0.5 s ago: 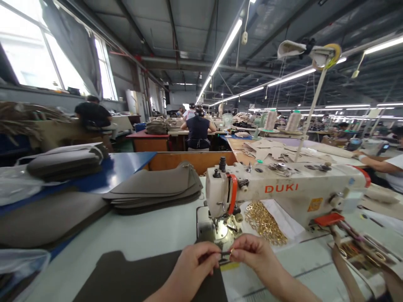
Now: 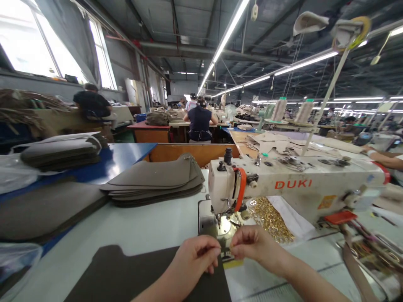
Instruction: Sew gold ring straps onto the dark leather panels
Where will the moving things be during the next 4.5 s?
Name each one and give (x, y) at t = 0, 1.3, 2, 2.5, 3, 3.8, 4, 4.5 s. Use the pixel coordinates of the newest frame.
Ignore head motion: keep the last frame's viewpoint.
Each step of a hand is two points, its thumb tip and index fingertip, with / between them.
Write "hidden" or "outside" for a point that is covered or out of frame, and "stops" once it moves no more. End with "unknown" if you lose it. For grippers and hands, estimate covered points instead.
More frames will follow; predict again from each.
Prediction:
short dark strap: (224, 249) (212, 243) (213, 247) (216, 241) (215, 243) (217, 244) (215, 242) (219, 241)
gold ring: (232, 249) (216, 241) (210, 247) (213, 241) (212, 243) (212, 245) (209, 244) hidden
left hand: (219, 251)/(221, 258) (217, 239)/(211, 241) (210, 253)/(208, 251) (215, 248)/(208, 245) (212, 248)/(208, 245) (204, 251)/(212, 239) (205, 250)/(214, 242) (213, 241)/(216, 252)
right hand: (229, 254)/(231, 251) (217, 243)/(216, 243) (217, 255)/(217, 250) (220, 245)/(221, 249) (219, 246)/(217, 245) (222, 245)/(221, 248) (220, 243)/(219, 247) (219, 240)/(221, 248)

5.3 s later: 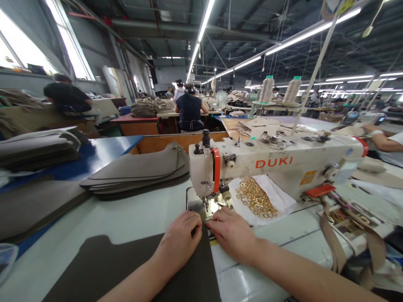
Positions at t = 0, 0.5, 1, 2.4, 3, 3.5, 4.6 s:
dark leather panel: (135, 270) (135, 270) (137, 268) (132, 269) (133, 269) (132, 274) (144, 253)
short dark strap: (205, 222) (206, 222) (208, 223) (207, 222) (208, 222) (204, 222) (208, 211)
left hand: (198, 225)/(202, 233) (200, 224)/(202, 233) (200, 223)/(203, 231) (201, 221)/(205, 227) (202, 221)/(205, 228) (200, 225)/(205, 230) (205, 212)/(209, 217)
right hand: (211, 229)/(209, 232) (211, 231)/(209, 232) (223, 267)/(214, 260) (208, 253)/(206, 251) (208, 253)/(205, 249) (208, 247)/(203, 238) (211, 230)/(211, 229)

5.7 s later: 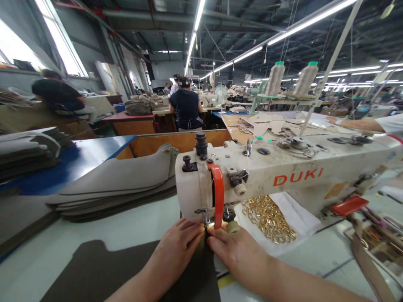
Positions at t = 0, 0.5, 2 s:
dark leather panel: (133, 275) (127, 286) (129, 279)
left hand: (203, 230)/(207, 236) (203, 232)/(208, 236) (199, 240)/(207, 232)
right hand: (213, 249)/(211, 250) (210, 256)/(207, 254) (208, 260)/(208, 260)

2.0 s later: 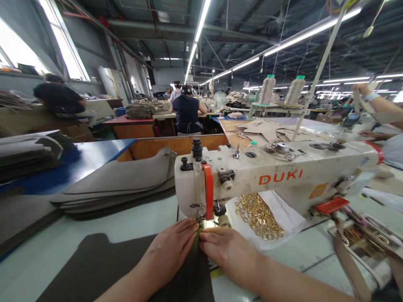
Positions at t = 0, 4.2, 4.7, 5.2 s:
dark leather panel: (129, 270) (108, 182) stops
dark leather panel: (19, 218) hidden outside outside
short dark strap: (201, 228) outside outside (107, 273)

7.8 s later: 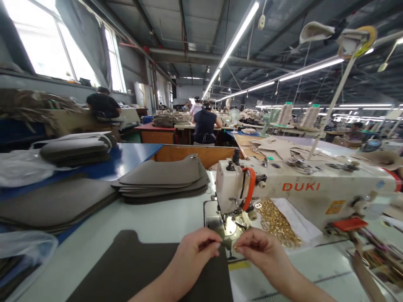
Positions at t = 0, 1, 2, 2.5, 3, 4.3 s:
short dark strap: (221, 242) (223, 249) (216, 251) (212, 255) (215, 254) (221, 257)
gold ring: (234, 248) (228, 245) (219, 247) (221, 246) (216, 251) (219, 255)
gold ring: (234, 248) (228, 245) (219, 247) (221, 246) (216, 251) (219, 255)
left hand: (218, 244)/(222, 246) (223, 249)/(217, 248) (222, 248)/(214, 242) (224, 248)/(217, 246) (218, 253)/(214, 250) (212, 241)/(214, 237)
right hand: (236, 251)/(238, 250) (230, 248)/(231, 244) (221, 249)/(222, 245) (220, 245)/(223, 245) (222, 250)/(223, 252) (233, 259)/(233, 262)

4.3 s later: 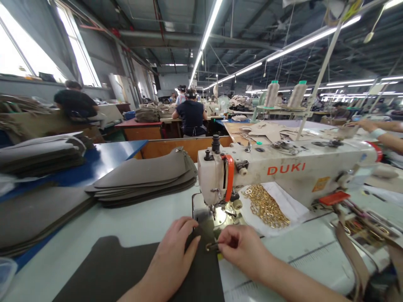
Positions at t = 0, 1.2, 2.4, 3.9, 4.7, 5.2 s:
dark leather panel: (142, 273) (142, 273) (142, 273) (139, 284) (136, 288) (135, 291)
short dark strap: (215, 246) (214, 234) (214, 236) (218, 233) (217, 233) (213, 235)
left hand: (199, 236)/(202, 231) (207, 236)/(212, 246) (210, 236)/(215, 244) stops
right hand: (223, 249)/(222, 253) (218, 236)/(216, 240) (220, 245)/(220, 248) (218, 263)/(216, 266) (218, 262)/(214, 261) (218, 258)/(212, 252)

